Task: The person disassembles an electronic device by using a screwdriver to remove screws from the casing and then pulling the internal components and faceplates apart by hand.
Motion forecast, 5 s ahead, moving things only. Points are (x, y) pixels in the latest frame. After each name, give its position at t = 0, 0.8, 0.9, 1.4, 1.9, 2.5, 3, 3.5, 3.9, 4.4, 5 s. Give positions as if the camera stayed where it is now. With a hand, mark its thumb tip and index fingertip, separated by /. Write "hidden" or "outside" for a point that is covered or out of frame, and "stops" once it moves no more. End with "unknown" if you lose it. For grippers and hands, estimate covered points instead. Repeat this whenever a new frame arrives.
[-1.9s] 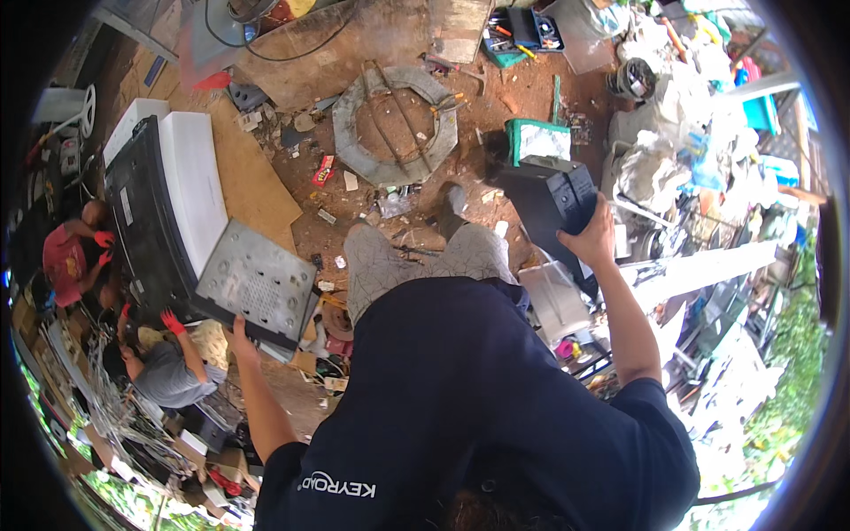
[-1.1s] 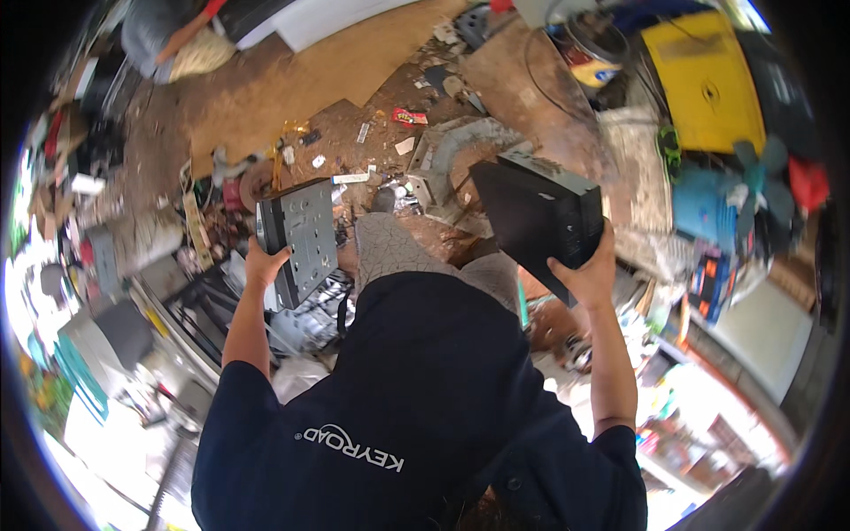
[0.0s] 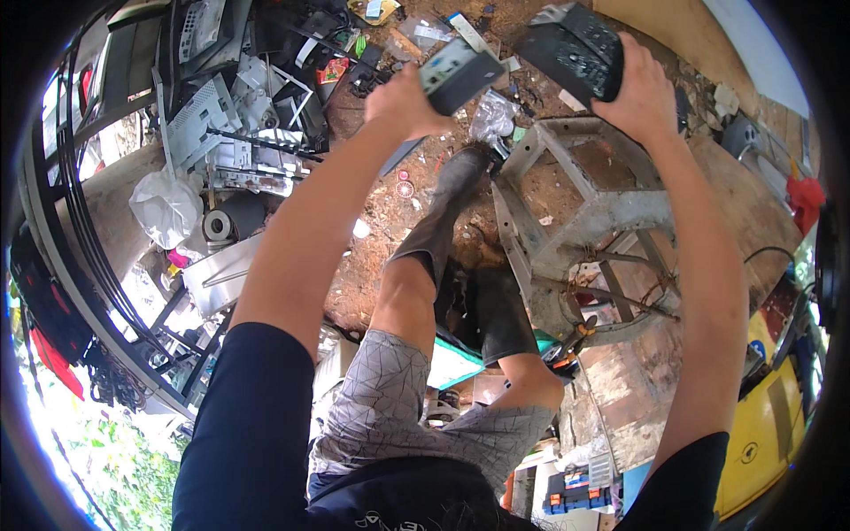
black and grey video recorder: (453, 70) (526, 91) (531, 89) (493, 89) (499, 80) (446, 82) (586, 334) (579, 396) (581, 397) (588, 423) (570, 352)
thin black device: (470, 85) (543, 111) (546, 113) (532, 133) stops
stack of two black set-top boxes: (574, 53) (621, 105) (638, 123) stops
yellow and black pliers: (579, 339) (579, 339) (579, 339) (579, 339) (579, 339) (629, 341) (620, 359) (621, 353) (622, 348) stops
left hand: (447, 125)/(407, 82) (527, 137)/(505, 74) (530, 138)/(510, 65) (439, 93)/(414, 109) (449, 80)/(460, 91) (307, 141)/(336, 126) (513, 329)/(522, 312) (547, 386)/(548, 363) (542, 427)/(545, 382) (544, 424)/(564, 399) (527, 391)/(587, 367)
right hand: (603, 93)/(621, 29) (659, 136)/(686, 101) (691, 165)/(720, 138) (668, 383)/(687, 378) (571, 394)/(593, 396) (613, 332)/(632, 343) (600, 367)/(625, 372) (547, 396)/(583, 426) (549, 389)/(572, 409) (514, 388)/(563, 406) (512, 374)/(511, 373)

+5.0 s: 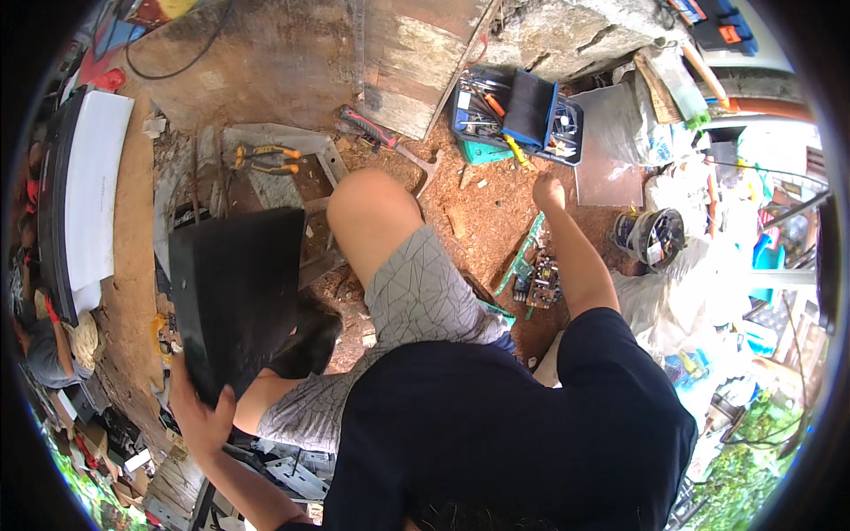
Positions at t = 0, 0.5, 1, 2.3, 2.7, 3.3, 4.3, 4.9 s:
black and grey video recorder: (236, 299) (227, 319) (219, 321) (226, 294) (227, 291) (227, 289) (226, 282) (223, 277)
orange-handled screwdriver: (491, 102) (491, 102) (491, 102) (128, 264) (129, 294) (127, 292) (156, 295) (168, 304)
blue and black tool case: (518, 114) (514, 111) (517, 113) (516, 135) stops
left hand: (223, 385)/(180, 349) (204, 394)/(159, 378) (193, 395)/(154, 381) (247, 331)/(209, 326) (250, 327)/(215, 324) (248, 324)/(215, 325) (260, 311)/(222, 313) (261, 308)/(220, 310)
right hand: (537, 176)/(543, 172) (500, 125)/(554, 111) (507, 114)/(512, 101) (95, 282)/(92, 238) (129, 321)/(101, 295) (125, 323)/(99, 293) (152, 307)/(164, 253) (155, 291)/(145, 283)

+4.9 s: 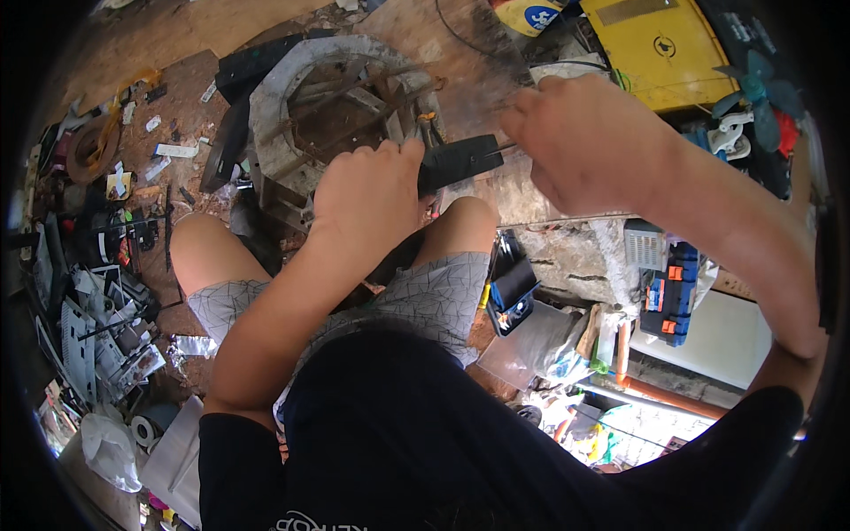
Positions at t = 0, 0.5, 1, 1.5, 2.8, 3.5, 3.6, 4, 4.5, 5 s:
black and grey video recorder: (454, 165) (452, 168) (444, 170) (437, 168) (439, 166) (440, 166) (440, 165) (440, 168) (438, 164) (387, 163)
orange-handled screwdriver: (509, 146) (533, 134) (517, 130) (533, 131) (518, 137) (523, 133) (533, 137) (536, 124) (667, 123) (522, 228)
left hand: (419, 202)/(402, 163) (417, 196)/(396, 157) (419, 197)/(391, 155) (414, 195)/(384, 156) (415, 195)/(387, 151) (416, 195)/(387, 148) (414, 195)/(385, 148) (414, 194)/(383, 153) (410, 192)/(379, 149) (384, 158)/(356, 106)
right hand: (549, 153)/(540, 138) (551, 124)/(534, 103) (545, 125)/(555, 110) (548, 153)/(543, 115) (551, 142)/(538, 105) (548, 141)/(543, 106) (555, 150)/(548, 114) (555, 151)/(551, 118) (659, 112)/(661, 92) (533, 226)/(516, 217)

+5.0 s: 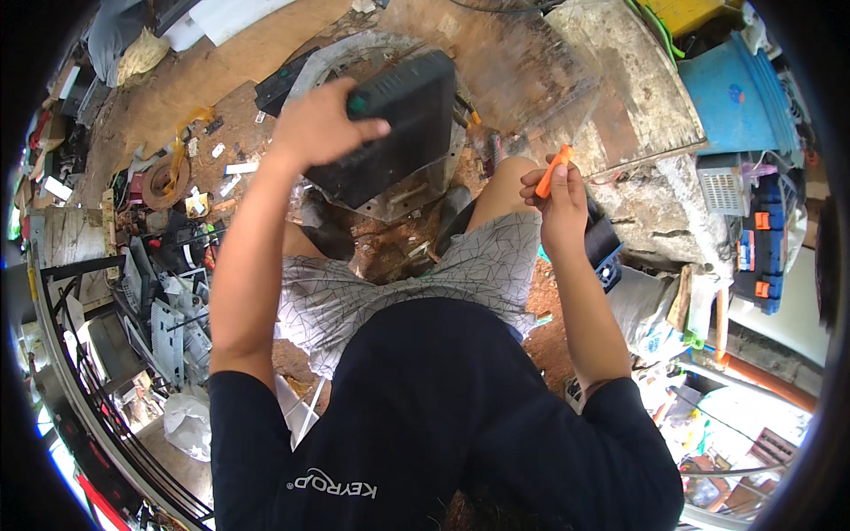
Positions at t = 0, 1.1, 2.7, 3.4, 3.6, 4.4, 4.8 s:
black and grey video recorder: (389, 130) (371, 90) (388, 135) (386, 131) (384, 130) (391, 128) (383, 129)
orange-handled screwdriver: (554, 170) (527, 74) (416, 52) (341, 90) (335, 91) (334, 91) (341, 95)
left hand: (379, 126)/(349, 90) (289, 131)/(319, 123) (354, 162)/(331, 129) (362, 163)/(338, 127) stops
right hand: (561, 164)/(545, 159) (488, 70)/(487, 85) (446, 74)/(425, 38) (350, 90)/(345, 76) (342, 90)/(338, 75) (343, 87)/(333, 77) (343, 96)/(380, 76)

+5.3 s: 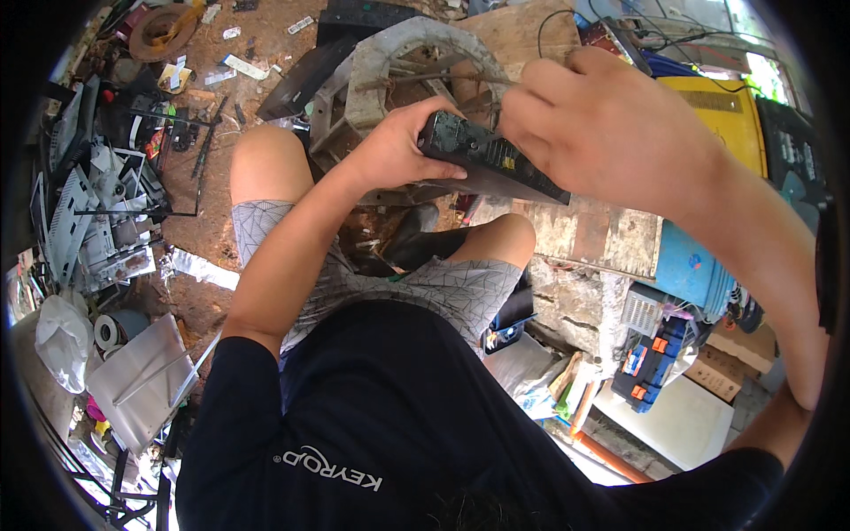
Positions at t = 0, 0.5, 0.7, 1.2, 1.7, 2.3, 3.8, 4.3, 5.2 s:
orange-handled screwdriver: (554, 135) (557, 128) (541, 130) (558, 132) (560, 114) (554, 133) (553, 130) (543, 124) (476, 152)
right hand: (563, 152)/(535, 126) (578, 139)/(585, 121) (564, 136)/(567, 113) (555, 132)/(531, 83) (555, 129)/(536, 79) (549, 149)/(542, 100) (562, 132)/(538, 95) (576, 138)/(556, 101) (479, 147)/(482, 137)

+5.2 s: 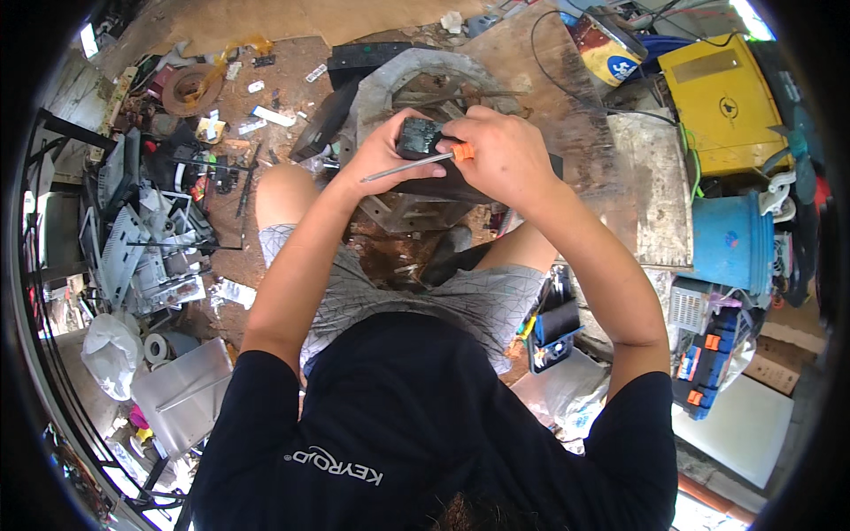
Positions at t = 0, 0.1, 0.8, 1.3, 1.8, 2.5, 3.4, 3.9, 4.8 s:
black and grey video recorder: (465, 173) (459, 174) (463, 172) (476, 166) (444, 158) (451, 136) (478, 156) (462, 138) (468, 162)
orange-handled screwdriver: (456, 154) (452, 153) (453, 147) (530, 64) (515, 201) (526, 172) (520, 129) (481, 138) hidden
left hand: (443, 176)/(435, 132) (443, 175)/(433, 131) (446, 173)/(437, 131) (437, 172)/(428, 129) (380, 120)/(399, 90) (377, 53)/(394, 55) (479, 185)/(467, 140) (450, 151)/(440, 128) (284, 74)/(280, 61)
right hand: (457, 149)/(459, 139) (454, 147)/(458, 142) (457, 148)/(456, 134) (510, 74)/(522, 75) (503, 191)/(495, 175) (497, 172)/(514, 149) (489, 128)/(507, 147) (460, 136)/(473, 123) (512, 160)/(513, 160)

